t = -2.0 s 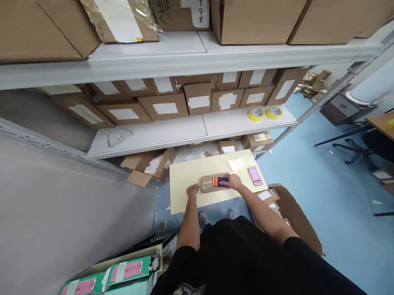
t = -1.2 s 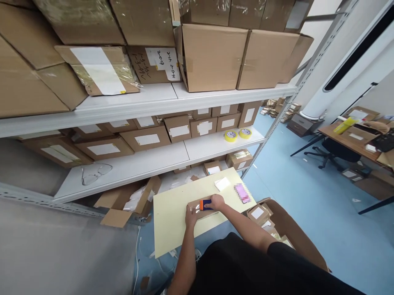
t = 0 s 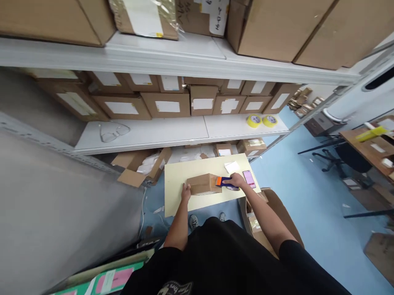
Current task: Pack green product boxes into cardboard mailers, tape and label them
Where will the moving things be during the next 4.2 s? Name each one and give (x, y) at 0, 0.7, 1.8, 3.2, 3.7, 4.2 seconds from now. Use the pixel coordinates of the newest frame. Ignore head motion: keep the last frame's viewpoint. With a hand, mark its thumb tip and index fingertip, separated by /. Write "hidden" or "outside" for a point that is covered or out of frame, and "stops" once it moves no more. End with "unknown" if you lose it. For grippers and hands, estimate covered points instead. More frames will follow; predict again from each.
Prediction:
small cardboard mailer box: (204, 184) (202, 189) (201, 190) hidden (201, 184) (211, 180)
orange and blue tape dispenser: (224, 182) (208, 182) (202, 187) (214, 181) (205, 179) (240, 180)
right hand: (223, 182)/(230, 182) (207, 186)/(214, 179) (202, 189)/(208, 185) (215, 181)/(221, 181) (205, 181)/(210, 176) (241, 181)/(246, 179)

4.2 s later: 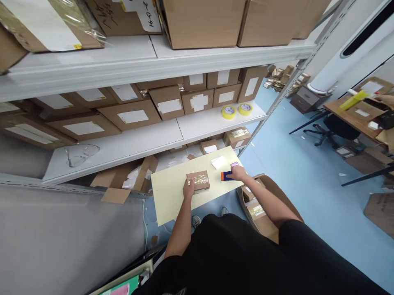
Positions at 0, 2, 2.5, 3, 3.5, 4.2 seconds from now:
small cardboard mailer box: (198, 181) (197, 172) stops
left hand: (191, 178)/(191, 179) (190, 179)/(191, 178) (215, 163)/(212, 160) (214, 163)/(212, 161) (214, 157)/(214, 159) (215, 152)/(213, 155)
right hand: (226, 176)/(231, 174) (212, 172)/(208, 173) (224, 156)/(221, 156) (221, 169)/(219, 163) (226, 163)/(225, 157) (229, 155)/(228, 158)

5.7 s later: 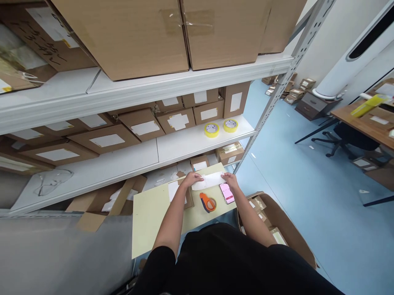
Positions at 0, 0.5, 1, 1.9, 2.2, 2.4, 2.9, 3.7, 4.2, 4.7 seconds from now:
white shipping label: (215, 179) (227, 175) (203, 183) (179, 188) (181, 189) (181, 190) (183, 191) (196, 198) (187, 196) (127, 206)
label backing paper: hidden hidden hidden hidden hidden hidden hidden hidden (193, 191) (163, 198)
left hand: (204, 180)/(202, 181) (201, 176)/(199, 176) (197, 176)/(198, 177) (183, 192)/(183, 189) (185, 193)/(184, 190) (185, 193)/(184, 190) (187, 195)/(186, 192) (189, 196)/(195, 200) (184, 197)/(187, 200) (122, 210)/(130, 208)
right hand: (221, 175)/(223, 176) (232, 172)/(235, 174) (210, 180)/(210, 173) (193, 195)/(193, 195) (193, 197)/(194, 197) (194, 197)/(195, 197) (196, 198)/(197, 198) (198, 198)/(200, 198) (195, 198)/(199, 198) (162, 196)/(168, 191)

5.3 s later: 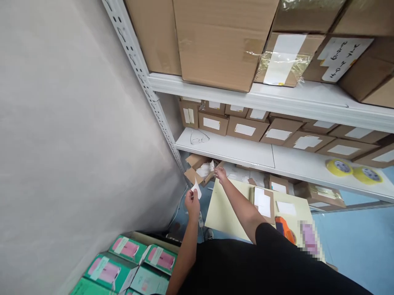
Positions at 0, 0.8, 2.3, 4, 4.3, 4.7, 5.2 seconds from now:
small cardboard mailer box: (263, 204) (263, 204) (263, 204) (308, 227) (333, 282) (354, 291) outside
white shipping label: (196, 190) (267, 199) (265, 207) hidden hidden hidden hidden
left hand: (195, 190)/(196, 191) (259, 201)/(254, 199) (262, 210)/(259, 207) (321, 236)/(323, 221) outside/(387, 294) outside (391, 261)/(391, 253)
right hand: (212, 167)/(215, 168) (268, 201)/(266, 206) (270, 212)/(275, 212) (341, 254)/(342, 250) outside outside outside

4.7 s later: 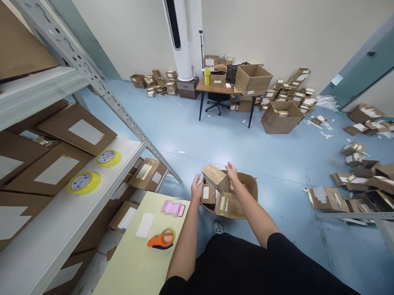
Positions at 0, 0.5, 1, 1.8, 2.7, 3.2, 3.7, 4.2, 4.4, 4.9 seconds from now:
small cardboard mailer box: (215, 178) (224, 186) (224, 186) (224, 186) (224, 186) (224, 186) (224, 186) hidden hidden hidden
orange and blue tape dispenser: (162, 239) (162, 239) (162, 239) (165, 245) (133, 264) outside outside (95, 284) (96, 269) (57, 257)
left hand: (204, 182)/(201, 174) (178, 192)/(176, 185) (112, 263)/(107, 254) outside outside outside outside outside outside outside
right hand: (225, 167)/(226, 163) (199, 174)/(197, 172) (141, 229)/(140, 215) (164, 251)/(164, 247) (135, 281)/(137, 268) outside outside outside outside/(95, 279) (56, 269)/(52, 259)

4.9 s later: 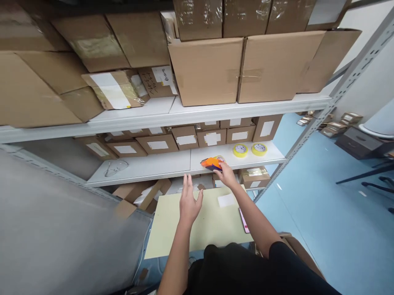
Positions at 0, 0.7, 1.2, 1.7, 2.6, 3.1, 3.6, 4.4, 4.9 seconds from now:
orange and blue tape dispenser: (212, 164) (222, 159) stops
green product box: hidden outside outside outside outside outside outside (74, 292) (174, 209)
left hand: (201, 189)/(191, 174) (190, 192)/(188, 184) (160, 225)/(152, 215) outside outside outside outside outside/(77, 289) (172, 224)/(170, 210)
right hand: (215, 170)/(216, 165) (215, 170)/(214, 163) (175, 206)/(173, 199) outside outside outside outside (97, 293)/(89, 276) (181, 219)/(179, 207)

